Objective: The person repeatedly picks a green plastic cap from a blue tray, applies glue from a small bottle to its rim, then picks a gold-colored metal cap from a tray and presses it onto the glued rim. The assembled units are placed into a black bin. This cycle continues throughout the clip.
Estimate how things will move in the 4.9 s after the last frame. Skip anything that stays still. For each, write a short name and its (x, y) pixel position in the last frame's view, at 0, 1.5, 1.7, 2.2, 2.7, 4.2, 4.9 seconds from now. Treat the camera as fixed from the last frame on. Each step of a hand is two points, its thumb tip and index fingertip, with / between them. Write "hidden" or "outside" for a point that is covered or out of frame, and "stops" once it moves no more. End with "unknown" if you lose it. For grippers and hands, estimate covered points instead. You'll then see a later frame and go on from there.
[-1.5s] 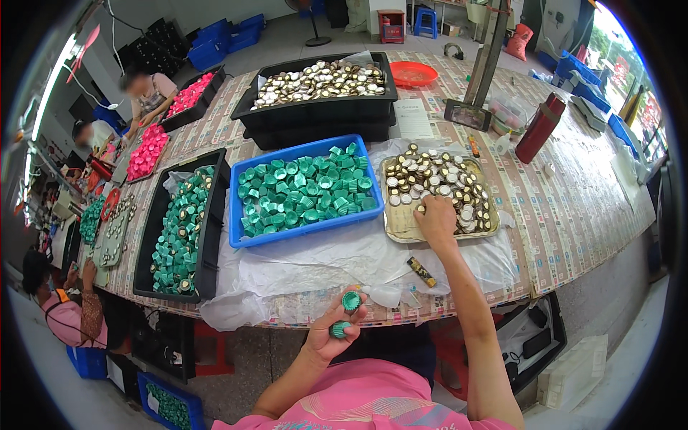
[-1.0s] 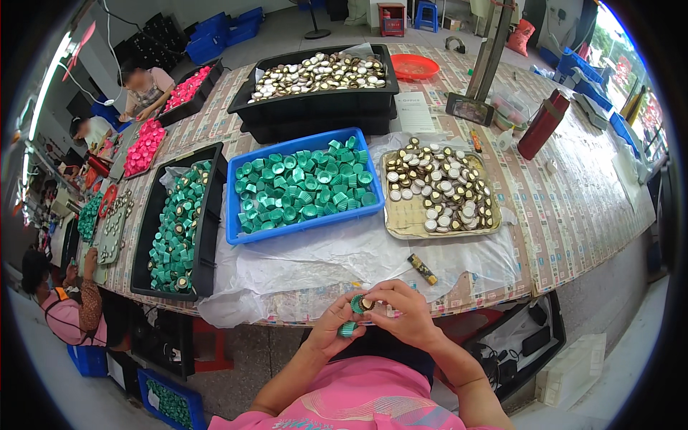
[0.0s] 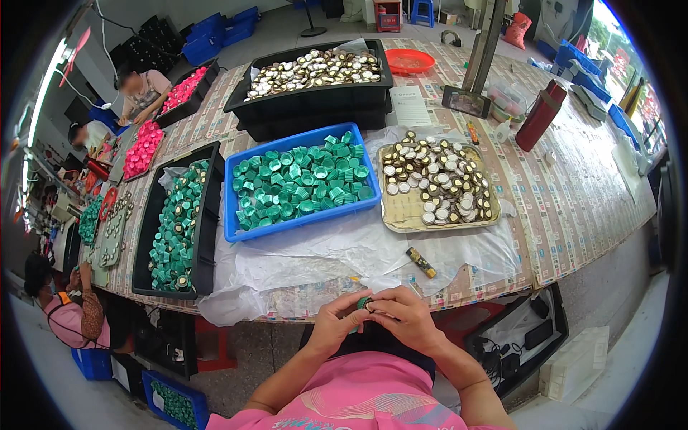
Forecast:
small white glue bottle with orange tip: (380, 283) (377, 286) (379, 291) (398, 303) (400, 309) (384, 290) (384, 289)
green plastic cap: hidden (285, 267) (327, 291) (350, 296) (357, 299) (345, 292) (356, 297)
green plastic cap: hidden (273, 286) (318, 309) (334, 321) (342, 325) (335, 322) (341, 327)
left hand: (366, 310)/(370, 293) (276, 274)/(273, 251) (322, 288)/(327, 276) (339, 296)/(347, 282) (343, 297)/(355, 287) (343, 307)/(340, 279) (348, 308)/(355, 283)
right hand: (375, 317)/(374, 305) (383, 289)/(387, 274) (380, 298)/(385, 281) (389, 311)/(402, 294) (389, 316)/(404, 300) (385, 295)/(391, 281) (417, 204)/(420, 197)

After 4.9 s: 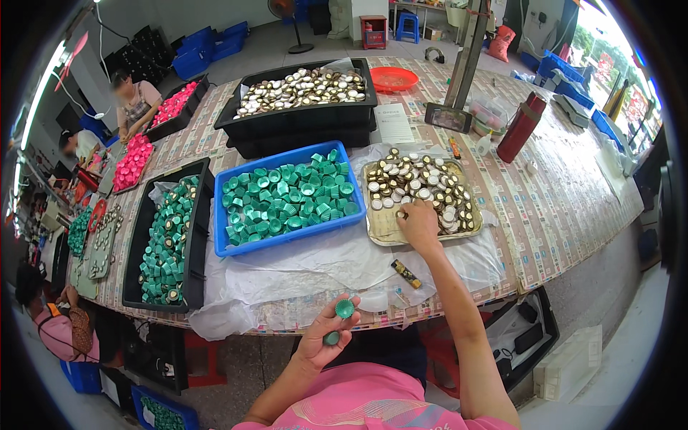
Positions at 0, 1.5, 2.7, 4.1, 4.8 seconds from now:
small white glue bottle with orange tip: (372, 300) (372, 300) (372, 300) (395, 310) (388, 314)
green plastic cap: (344, 309) (354, 314) (252, 283) hidden hidden
green plastic cap: (331, 338) (340, 340) (257, 310) (341, 306) (347, 311)
gold metal cap: (402, 215) (358, 314) hidden hidden hidden
left hand: (337, 319)/(343, 295) (347, 318)/(357, 303) (255, 286)/(252, 273) (331, 303)/(346, 290) (341, 315)/(350, 299)
right hand: (401, 217)/(404, 211) (367, 324)/(363, 312) (367, 325)/(365, 317) (384, 319)/(396, 300) (378, 320)/(389, 304)

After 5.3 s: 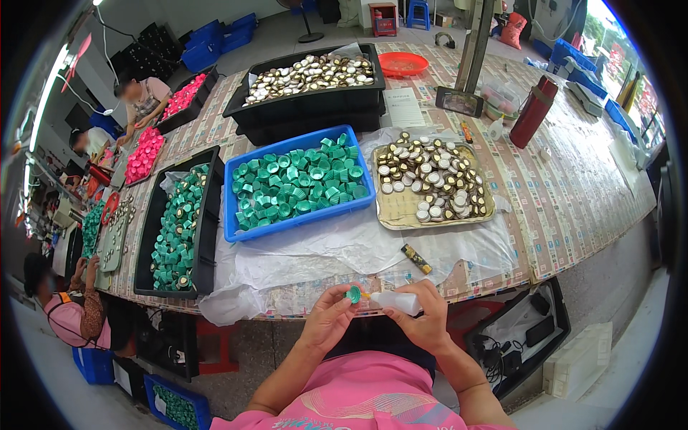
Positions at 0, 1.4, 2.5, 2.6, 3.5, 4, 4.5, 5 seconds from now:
small white glue bottle with orange tip: (397, 302) (382, 273) stops
green plastic cap: (353, 295) (354, 300) (364, 307) (366, 308) (366, 311) (361, 319) (347, 323) (272, 306)
gold metal cap: hidden hidden (369, 310) (370, 310) (371, 313) (364, 319) (347, 323) (271, 304)
left hand: (347, 303)/(346, 286) (340, 300)/(357, 289) (357, 313)/(367, 293) (358, 313)/(368, 294) (368, 317)/(372, 299) (360, 317)/(371, 308) (348, 322)/(357, 314) (268, 304)/(272, 292)
right hand: (386, 310)/(401, 293) (418, 189)/(415, 183) (375, 320)/(370, 299) (376, 320)/(370, 299) (377, 325)/(373, 304) (373, 329)/(367, 308) (371, 338)/(365, 325) (450, 429)/(426, 423)

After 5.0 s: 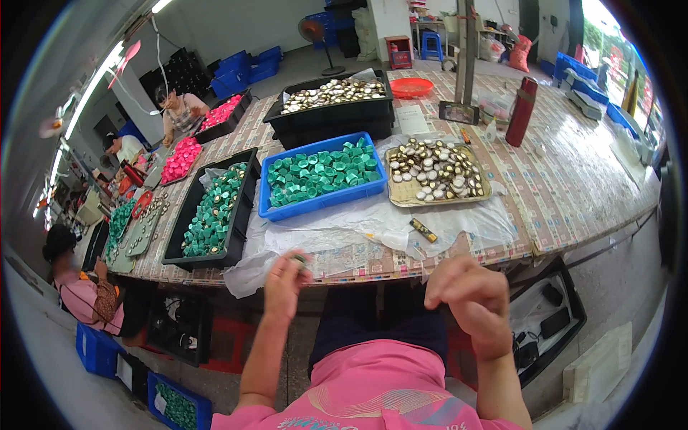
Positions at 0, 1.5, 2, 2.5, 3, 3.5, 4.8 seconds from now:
handful of green plastic caps: hidden hidden hidden hidden (342, 163) (310, 182) (364, 268)
left hand: (296, 260)/(301, 251) (339, 194)/(343, 181) (373, 185)/(374, 172) (346, 189)/(354, 175) (345, 167)/(345, 155) (306, 160)/(313, 164) (360, 257)/(373, 254)
right hand: (464, 308)/(438, 301) (470, 311)/(468, 297) (414, 277)/(415, 267) (392, 295)/(391, 288) (352, 290)/(348, 285) (348, 316)/(343, 312) (375, 269)/(372, 248)

